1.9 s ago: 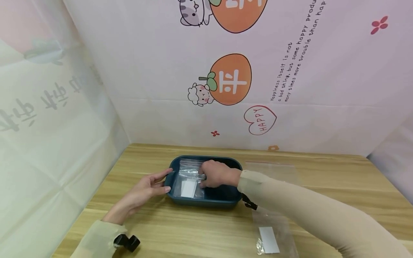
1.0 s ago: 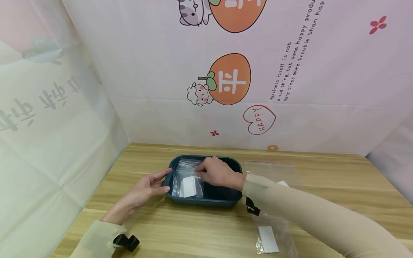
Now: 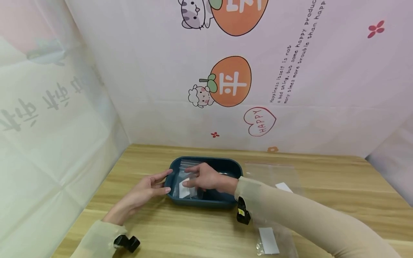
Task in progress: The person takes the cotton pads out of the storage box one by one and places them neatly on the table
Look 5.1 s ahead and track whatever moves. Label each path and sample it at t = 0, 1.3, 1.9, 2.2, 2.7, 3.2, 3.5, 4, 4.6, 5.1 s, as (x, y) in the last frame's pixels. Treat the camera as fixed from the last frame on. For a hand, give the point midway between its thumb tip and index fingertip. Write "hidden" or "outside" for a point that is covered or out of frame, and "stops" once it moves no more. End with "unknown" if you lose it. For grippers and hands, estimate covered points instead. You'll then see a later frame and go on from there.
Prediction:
clear zip bag with white cotton pad: (188, 182) (213, 173) (262, 180) (282, 195) (301, 220) (305, 228) (304, 228) (306, 229) (303, 230) (302, 230)
right hand: (188, 176) (214, 168) (263, 178) (285, 190) (305, 213) (309, 221) (311, 220) (315, 223) (318, 226) (314, 232)

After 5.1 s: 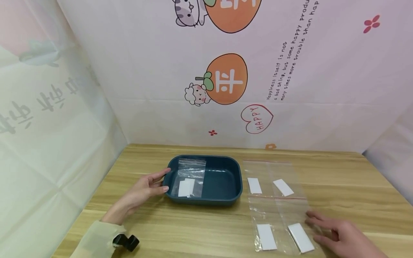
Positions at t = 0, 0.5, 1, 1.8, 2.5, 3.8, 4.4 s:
right hand: (311, 228) (313, 230) (288, 195) (206, 174) (202, 182) (189, 172) (191, 168)

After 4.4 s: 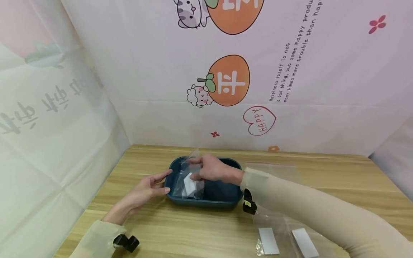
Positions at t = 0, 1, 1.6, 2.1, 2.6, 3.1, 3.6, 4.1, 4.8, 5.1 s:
clear zip bag with white cotton pad: (190, 176) (262, 157) (309, 174) (316, 182) (315, 184) (314, 184) (313, 184) (309, 180) stops
right hand: (192, 169) (261, 150) (308, 163) (316, 174) (318, 179) (318, 180) (320, 181) (317, 183) (265, 169) (233, 173)

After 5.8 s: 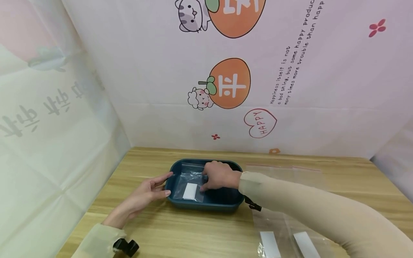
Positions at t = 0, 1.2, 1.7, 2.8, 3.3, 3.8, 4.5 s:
clear zip bag with white cotton pad: (192, 183) (188, 183) (189, 186) (200, 184) (216, 178) (256, 186) (323, 220)
right hand: (205, 184) (200, 175) (192, 179) (200, 175) (218, 167) (260, 178) (325, 207)

